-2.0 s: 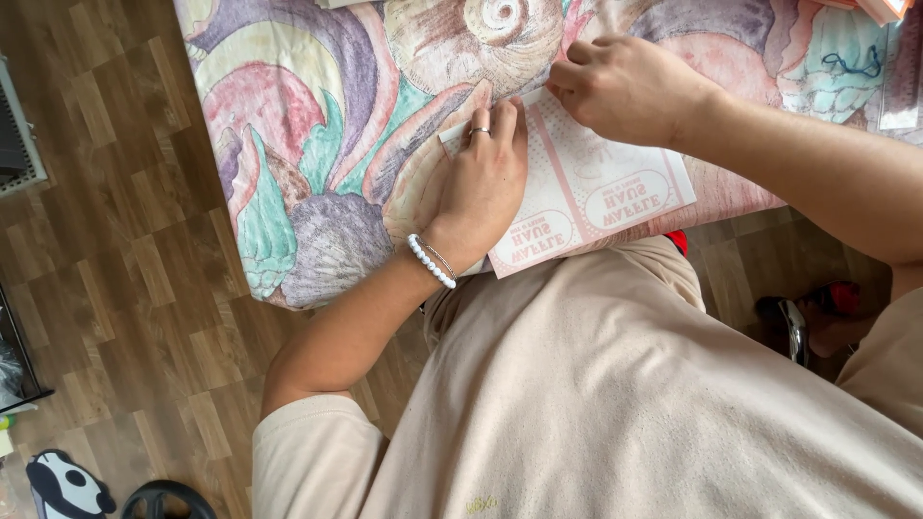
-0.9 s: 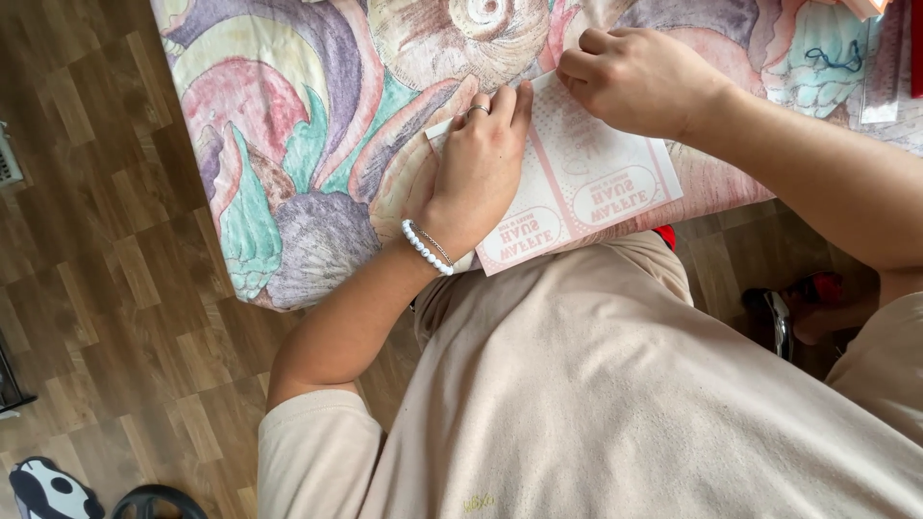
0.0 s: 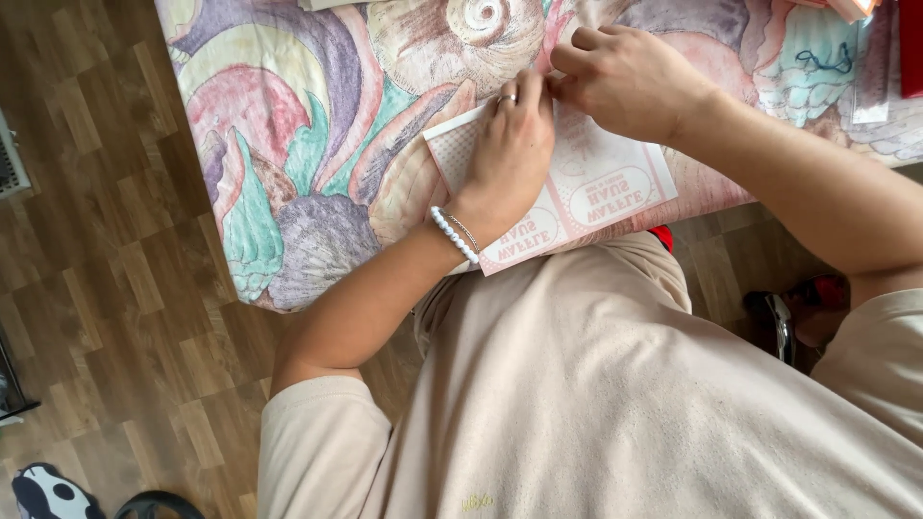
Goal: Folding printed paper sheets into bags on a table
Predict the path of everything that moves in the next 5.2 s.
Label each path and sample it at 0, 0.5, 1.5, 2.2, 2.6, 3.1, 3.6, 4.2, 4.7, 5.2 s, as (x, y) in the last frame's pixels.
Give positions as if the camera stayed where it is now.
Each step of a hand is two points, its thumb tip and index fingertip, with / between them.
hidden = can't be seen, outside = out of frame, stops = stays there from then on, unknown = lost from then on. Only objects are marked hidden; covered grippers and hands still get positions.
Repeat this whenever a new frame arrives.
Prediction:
Waffle Haus printed paper sheet (bag): (549, 167) (552, 165) (550, 160) (553, 166) (571, 66) (494, 95) (501, 123) (514, 183) (515, 155) (516, 157)
left hand: (531, 116)/(539, 98) (529, 127)/(537, 109) (537, 117)/(539, 113) (552, 91)/(549, 66) (477, 71)/(472, 78) (391, 140)/(402, 110) (394, 152)/(410, 192) (393, 148)/(370, 112) (392, 118)/(391, 108) (388, 118)/(403, 94)
right hand: (564, 85)/(578, 87) (615, 57)/(612, 69) (599, 69)/(598, 55) (673, 31)/(625, 4) (665, 84)/outside (545, 78)/(587, 46) (540, 89)/outside (404, 107)/(406, 98) (409, 119)/(404, 102) (503, 44)/(483, 62)

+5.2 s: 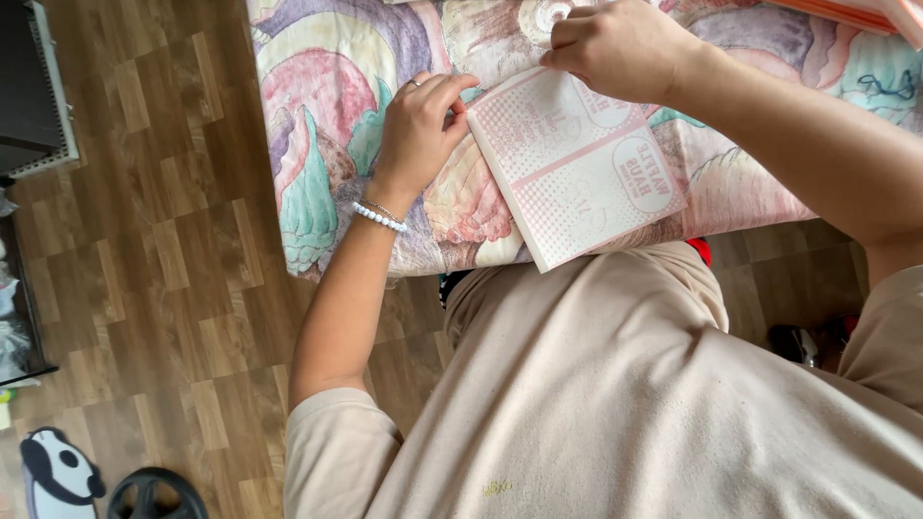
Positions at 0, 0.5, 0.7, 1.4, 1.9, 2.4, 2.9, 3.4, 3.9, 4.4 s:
left hand: (456, 108)/(476, 85) (475, 119)/(472, 121) (471, 109)/(471, 112) (480, 156)/(483, 129) (480, 159)/(482, 117) (487, 162)/(482, 104) (483, 158)/(490, 97) (478, 145)/(490, 99) (492, 146)/(515, 88) (511, 130)/(511, 108)
right hand: (573, 49)/(550, 64) (531, 97)/(528, 90) (482, 104)/(506, 104) (489, 110)/(504, 109) (496, 109)/(516, 112) (524, 88)/(539, 92) (512, 102)/(523, 95) (522, 93)/(531, 91) (567, 78)/(568, 81) (566, 75)/(574, 81)

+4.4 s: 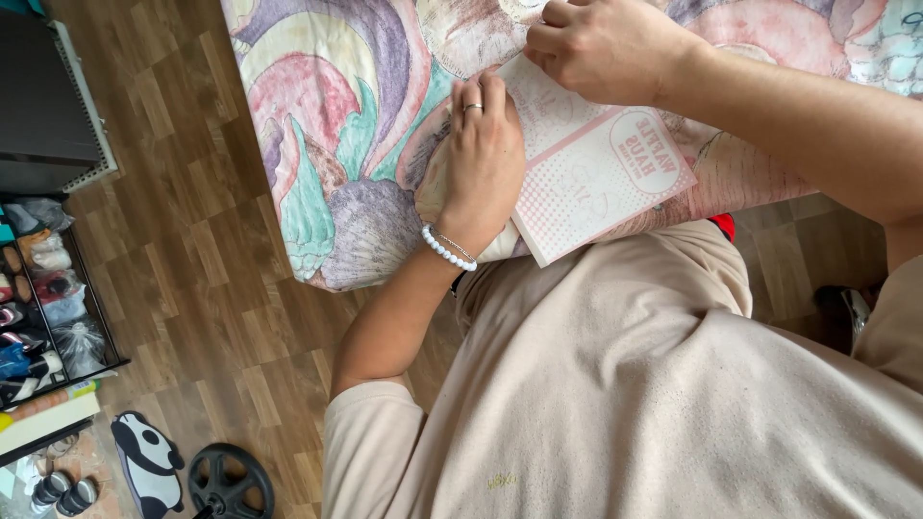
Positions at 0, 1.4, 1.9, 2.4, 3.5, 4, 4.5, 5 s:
Waffle Haus printed paper sheet (bag): (577, 134) (578, 138) (574, 143) (577, 135) (603, 94) (608, 100) (593, 170) (557, 146)
left hand: (493, 117)/(492, 93) (486, 107)/(517, 56) (477, 112)/(515, 62) (483, 81)/(501, 55) (494, 129)/(495, 102) (494, 128)/(494, 103) (457, 119)/(461, 137) (435, 115)/(436, 122)

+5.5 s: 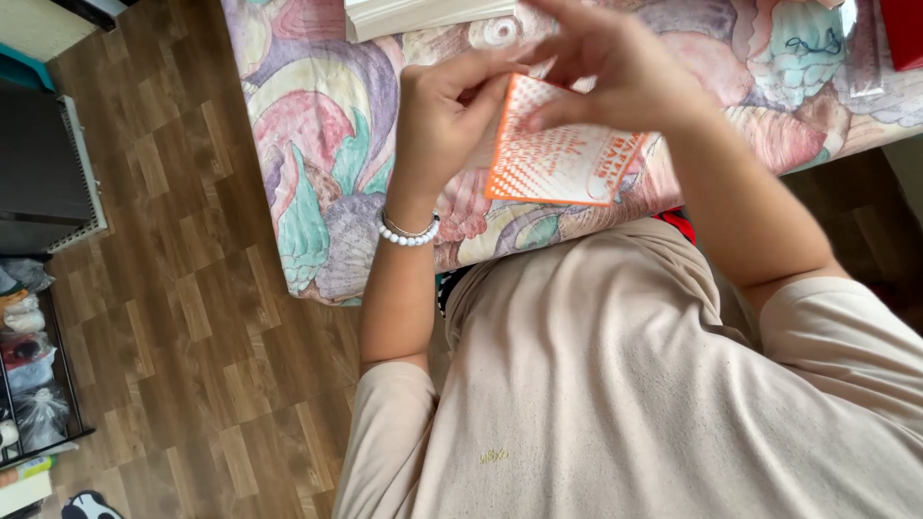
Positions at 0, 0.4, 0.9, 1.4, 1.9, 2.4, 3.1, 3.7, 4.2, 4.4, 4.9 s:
Waffle Haus printed paper sheet (bag): (562, 147) (579, 79) (582, 84) (572, 91) (563, 95) (567, 50) (555, 81) (548, 79) (550, 79) (549, 80) (552, 89)
left hand: (503, 77)/(507, 36) (522, 122)/(497, 69) (535, 112)/(522, 75) (534, 115)/(531, 98) (520, 110)/(513, 91) (494, 80)/(486, 65) (464, 152)/(465, 139) (511, 149)/(504, 102) (514, 154)/(502, 101) (514, 158)/(502, 101) (523, 163)/(501, 108)
right hand: (541, 123)/(523, 8) (581, 96)/outside (608, 84)/(629, 60) (621, 87)/(634, 36) (616, 94)/(638, 66) (513, 110)/(555, 50) (536, 151)/(529, 147) (542, 157)/(528, 156) (543, 155)/(525, 154) (539, 152)/(529, 153) (515, 111)/(499, 84)

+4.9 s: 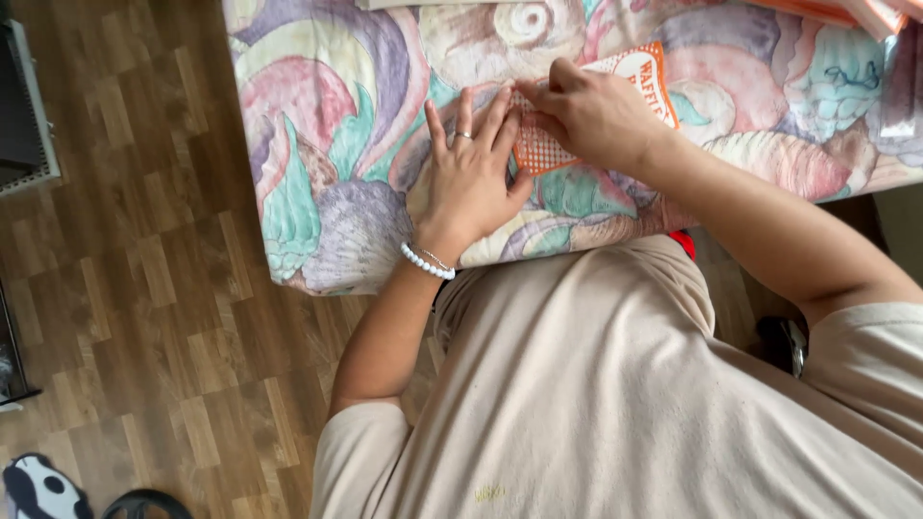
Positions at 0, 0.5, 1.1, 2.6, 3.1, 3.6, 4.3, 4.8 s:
Waffle Haus printed paper sheet (bag): (594, 111) (594, 99) (595, 91) (608, 96) (731, 11) outside stops
left hand: (534, 169)/(516, 105) (530, 164)/(519, 100) (534, 162)/(557, 102) (554, 156)/(520, 58) (483, 86)/(423, 22) (435, 84)/(381, 34) outside outside
right hand: (531, 111)/(517, 78) (632, 71)/(640, 59) (598, 149)/(577, 149) (599, 70)/(613, 51) unknown

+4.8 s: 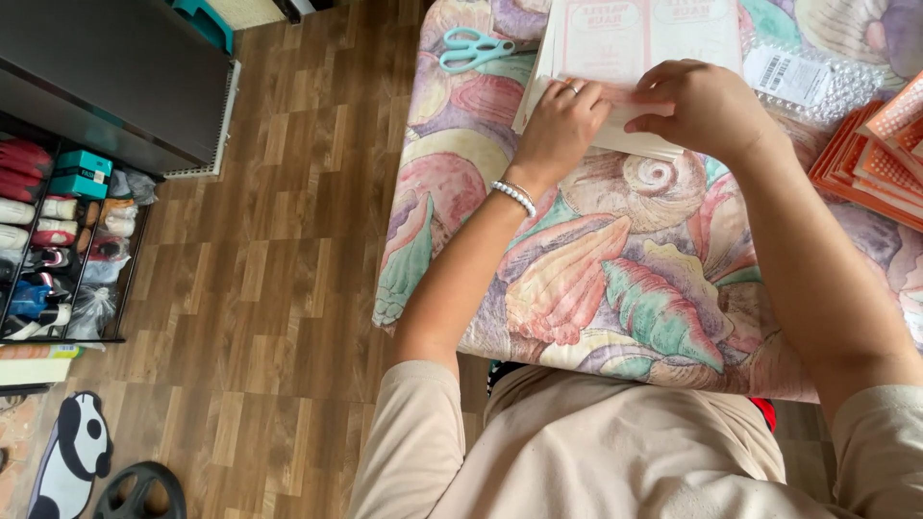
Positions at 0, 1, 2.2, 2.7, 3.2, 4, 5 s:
few white printed paper sheets: (646, 50) (634, 75) (693, 102) (553, 188) (588, 280) (712, 259) (719, 246)
left hand: (595, 110)/(601, 111) (588, 109)/(597, 120) (693, 139)/(642, 81) (488, 218)/(468, 190) (518, 257)/(512, 228) (625, 241)/(618, 215) (609, 240)/(599, 238)
right hand: (634, 116)/(636, 106) (663, 76)/(659, 79) (663, 146)/(659, 142) unknown

